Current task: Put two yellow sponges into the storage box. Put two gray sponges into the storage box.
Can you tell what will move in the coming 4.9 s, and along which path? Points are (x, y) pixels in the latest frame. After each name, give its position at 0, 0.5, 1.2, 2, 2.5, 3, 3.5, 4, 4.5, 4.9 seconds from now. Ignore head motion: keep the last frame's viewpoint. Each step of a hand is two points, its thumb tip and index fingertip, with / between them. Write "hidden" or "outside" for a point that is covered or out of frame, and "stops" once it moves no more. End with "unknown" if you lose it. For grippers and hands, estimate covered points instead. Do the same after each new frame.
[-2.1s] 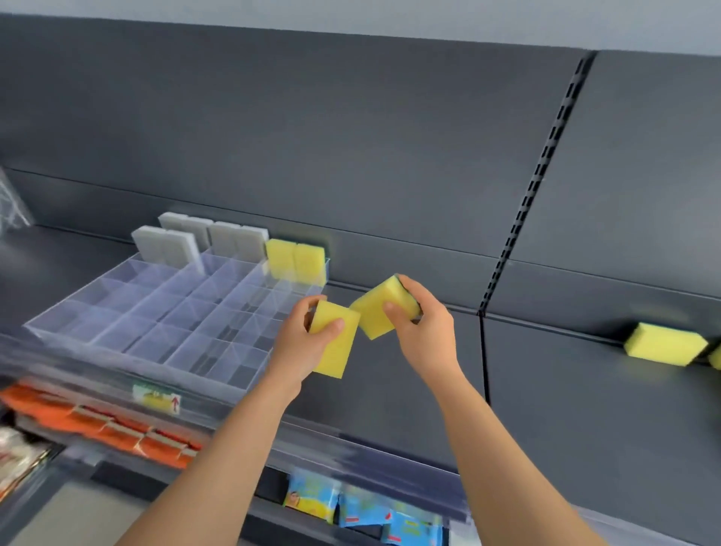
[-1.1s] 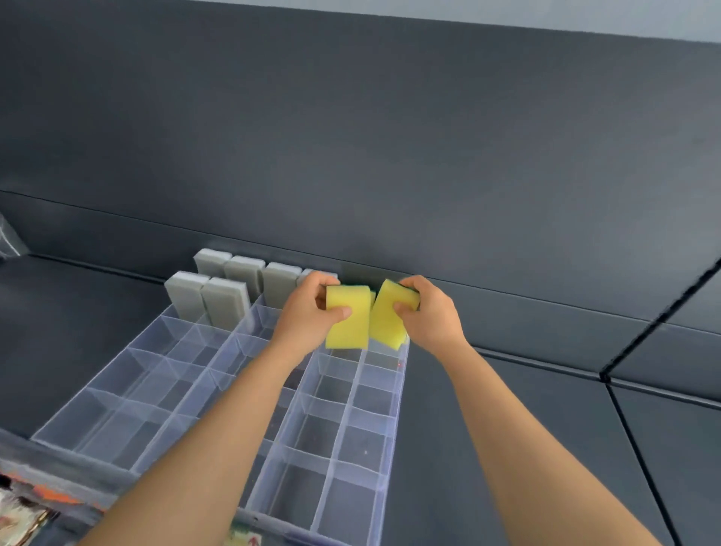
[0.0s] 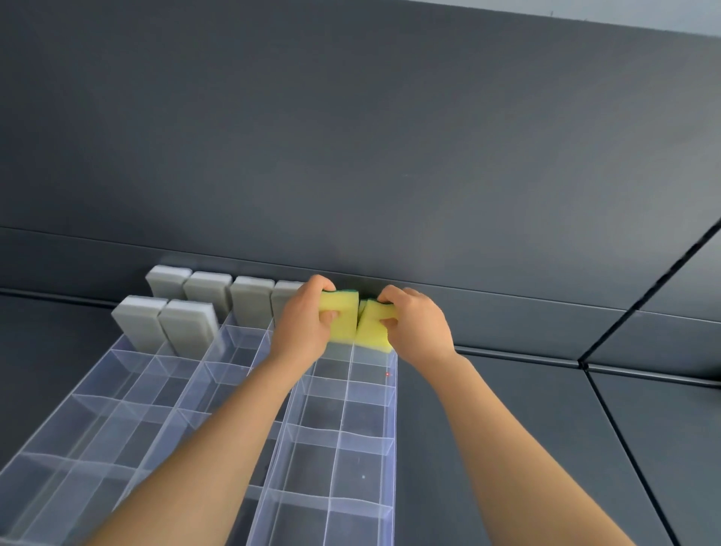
yellow sponge: (339, 316) (340, 323) (342, 333) (343, 334) (333, 326) stops
left hand: (330, 308)/(332, 291) (330, 313)/(328, 295) (328, 324)/(336, 310) (330, 325)/(338, 310) (368, 343)/(379, 322) (600, 467)/(605, 443) outside outside outside outside
right hand: (391, 316)/(380, 298) (377, 324)/(373, 305) (377, 324)/(380, 319) (384, 323)/(386, 321) (440, 378)/(449, 347) (690, 538)/(703, 502) outside outside outside outside

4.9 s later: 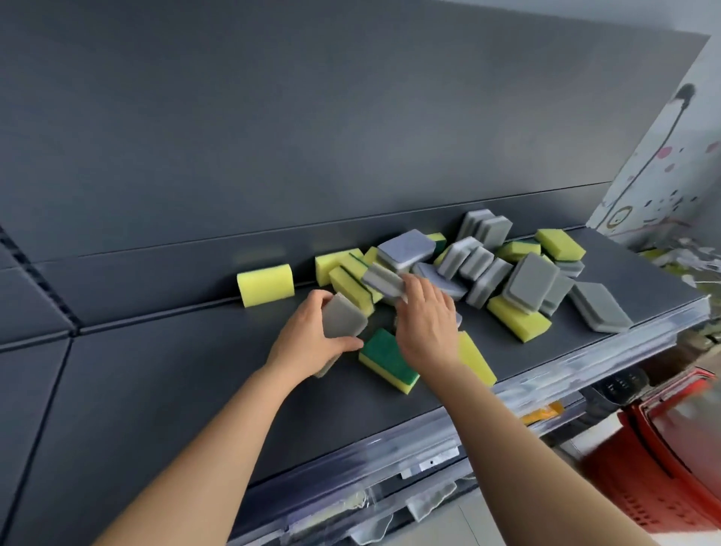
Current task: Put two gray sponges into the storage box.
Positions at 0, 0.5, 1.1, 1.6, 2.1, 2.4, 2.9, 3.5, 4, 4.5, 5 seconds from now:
gray sponge: (340, 326) (239, 380) outside outside outside outside outside outside outside outside outside
gray sponge: (385, 281) (286, 353) outside outside outside outside outside outside outside outside outside
left hand: (364, 341)/(336, 302) (232, 352)/(219, 344) outside unknown
right hand: (402, 299)/(404, 277) (301, 321)/(288, 299) outside outside outside outside outside outside outside outside outside

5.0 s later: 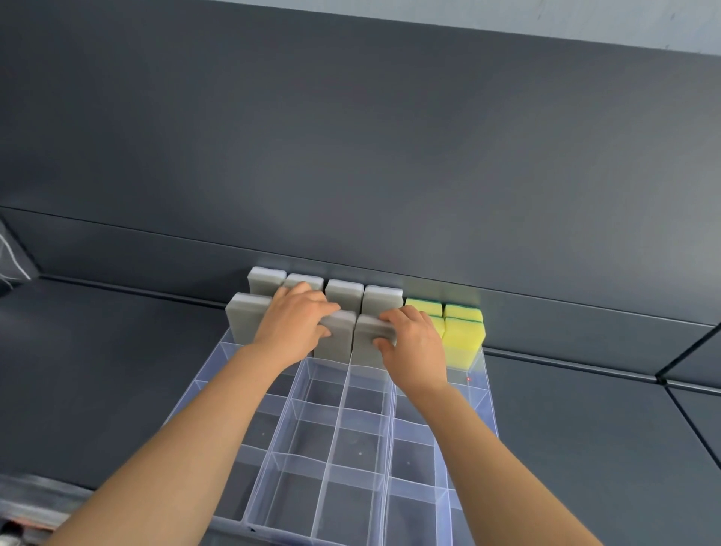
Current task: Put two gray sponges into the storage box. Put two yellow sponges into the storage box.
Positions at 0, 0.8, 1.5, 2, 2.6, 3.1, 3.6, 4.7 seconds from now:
gray sponge: (371, 340) (371, 341) (357, 331) stops
left hand: (331, 324)/(340, 303) (341, 331)/(342, 298) (429, 356)/(450, 330) (661, 480)/(671, 454) outside outside outside outside
right hand: (379, 335)/(380, 316) (378, 340)/(383, 316) (493, 389)/(511, 360) outside outside outside outside outside

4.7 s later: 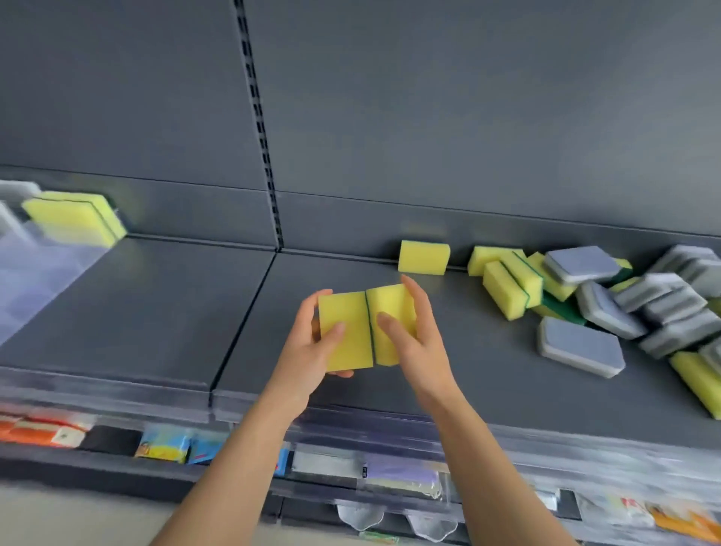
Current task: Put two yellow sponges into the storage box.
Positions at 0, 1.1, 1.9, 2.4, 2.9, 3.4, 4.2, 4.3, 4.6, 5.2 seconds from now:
yellow sponge with green pad: (346, 330) outside outside (26, 218) (42, 229) (46, 231) (33, 229) stops
yellow sponge: (391, 323) (5, 279) (47, 216) (69, 232) stops
left hand: (343, 320)/(335, 290) outside outside (9, 212)/(19, 190) (24, 218)/(39, 201) (18, 216)/(37, 211) (78, 255)/(94, 240) (95, 265)/(109, 251) (156, 298)/(172, 283) (316, 365)/(336, 349)
right hand: (381, 316)/(398, 274) (13, 267)/(15, 245) (60, 218)/(57, 196) (79, 231)/(84, 214) (72, 230)/(85, 212) (74, 229)/(82, 214) (120, 279)/(145, 258) (136, 291)/(161, 271) (199, 333)/(227, 311) (364, 414)/(395, 389)

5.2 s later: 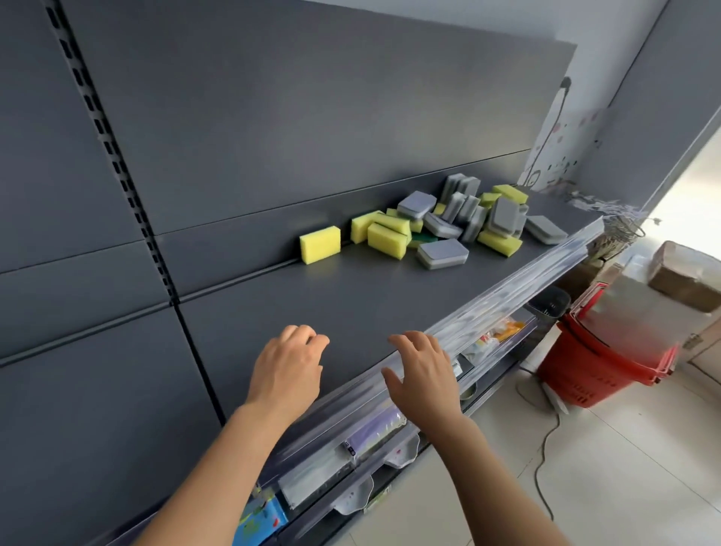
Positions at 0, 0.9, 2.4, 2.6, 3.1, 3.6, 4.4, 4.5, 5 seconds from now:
yellow sponge: (320, 244) (324, 241) (274, 359) (201, 434) outside outside outside outside outside
yellow sponge: (393, 224) (393, 224) (293, 286) (236, 346) outside outside outside outside outside
left hand: (322, 359)/(328, 337) (334, 261)/(329, 231) (263, 357)/(230, 340) (183, 433)/(136, 419) outside outside outside outside outside
right hand: (381, 364)/(388, 334) (399, 244)/(409, 218) (305, 280)/(303, 256) (241, 331)/(238, 312) outside outside outside outside outside

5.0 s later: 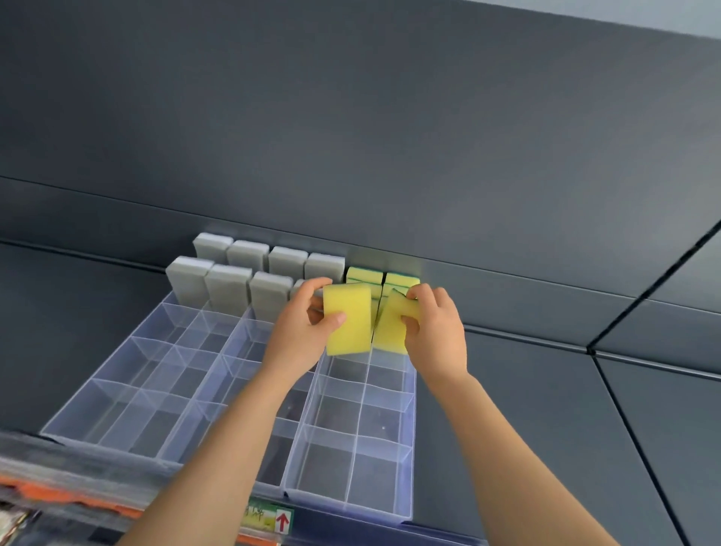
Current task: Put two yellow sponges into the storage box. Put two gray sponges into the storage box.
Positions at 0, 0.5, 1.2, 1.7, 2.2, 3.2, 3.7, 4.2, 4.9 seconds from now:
yellow sponge: (347, 319) (349, 314) (360, 312) (359, 333) (349, 327) (349, 327) (349, 327) hidden hidden
yellow sponge: (395, 322) (391, 341) (394, 340) (394, 340) (399, 342) (399, 342) (399, 342) hidden hidden
left hand: (342, 313)/(335, 282) (343, 311)/(342, 275) (343, 308)/(356, 281) (336, 332)/(348, 309) (332, 321)/(330, 286) (389, 353)/(406, 324) (567, 456)/(591, 437) outside outside
right hand: (415, 318)/(411, 298) (398, 332)/(399, 318) (399, 333)/(399, 311) (399, 334)/(399, 313) (397, 343)/(389, 308) (468, 380)/(476, 344) (699, 530)/(711, 488) outside outside

